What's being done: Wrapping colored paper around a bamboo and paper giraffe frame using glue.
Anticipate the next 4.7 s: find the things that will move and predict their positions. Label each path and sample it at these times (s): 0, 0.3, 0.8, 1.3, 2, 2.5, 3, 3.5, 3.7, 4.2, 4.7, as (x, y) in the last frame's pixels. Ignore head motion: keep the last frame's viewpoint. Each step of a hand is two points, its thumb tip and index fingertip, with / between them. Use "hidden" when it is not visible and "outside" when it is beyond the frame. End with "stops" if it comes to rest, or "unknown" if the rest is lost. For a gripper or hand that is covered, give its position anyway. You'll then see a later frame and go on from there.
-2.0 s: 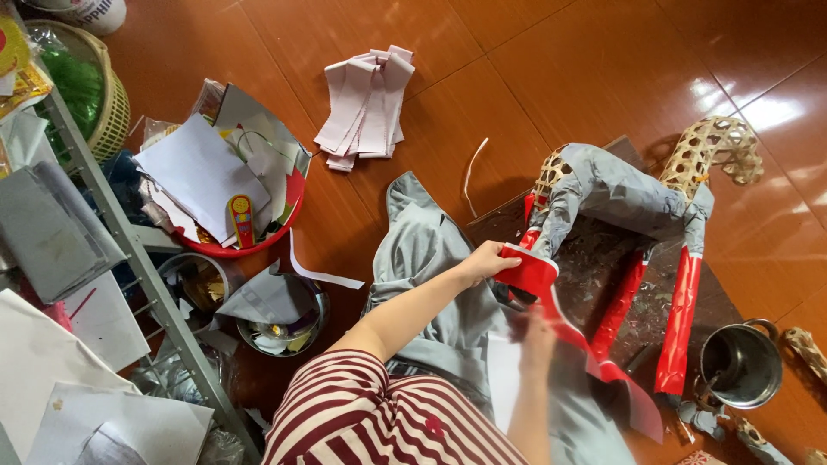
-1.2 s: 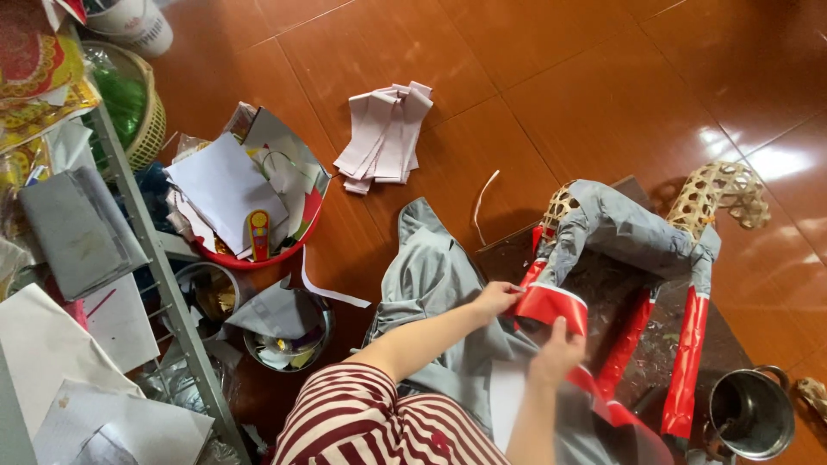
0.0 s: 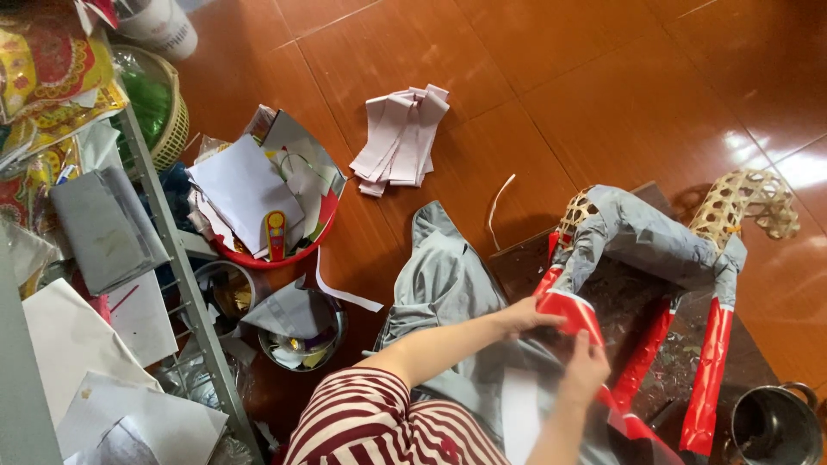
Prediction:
bamboo and paper giraffe frame: (654, 248) (654, 244) (652, 243) (657, 261) (680, 272) (683, 271) (663, 272) (701, 286) (684, 272) (683, 273) (673, 273)
red paper strip with white back: (579, 320) (576, 347) (569, 344) (547, 296) (597, 308) (617, 338) (638, 348) (603, 238) (647, 272) (620, 309) (623, 346)
left hand: (565, 321)/(565, 306) (565, 316)/(570, 302) (546, 289)/(564, 318) (547, 275)/(535, 237) (572, 306)/(569, 280) (577, 315)/(572, 298) (568, 319)/(565, 287) (608, 250)/(612, 213) (626, 327)/(657, 293) (577, 304)/(576, 304) (568, 309)/(569, 307)
right hand: (585, 330)/(580, 329) (557, 306)/(578, 298) (554, 287)/(558, 289) (555, 305)/(562, 301) (578, 321)/(576, 317) (642, 400)/(639, 392) (570, 279)/(565, 283) (602, 298)/(627, 300) (603, 313)/(594, 303) (626, 323)/(627, 318) (574, 306)/(581, 306)

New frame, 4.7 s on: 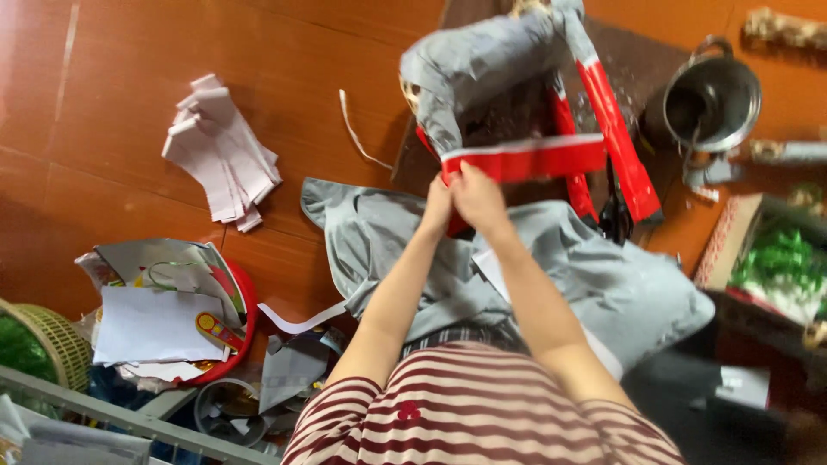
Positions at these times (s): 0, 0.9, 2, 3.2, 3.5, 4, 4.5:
bamboo and paper giraffe frame: (498, 65) (501, 76) (504, 66) (518, 66) (518, 58) stops
red paper strip with white back: (523, 159) (414, 122) (514, 122) (407, 127) (442, 76) (442, 80) (444, 99)
left hand: (461, 177)/(464, 172) (457, 129)/(462, 133) (478, 168)/(477, 168) (420, 120)/(424, 118) (453, 87)/(424, 69) (447, 104)/(435, 76) (447, 85)/(441, 58)
right hand: (461, 172)/(468, 165) (451, 170)/(461, 153) (523, 131)/(515, 146) (462, 127)/(448, 141) (470, 135)/(454, 142) (470, 141)/(456, 158) (469, 144)/(455, 158)

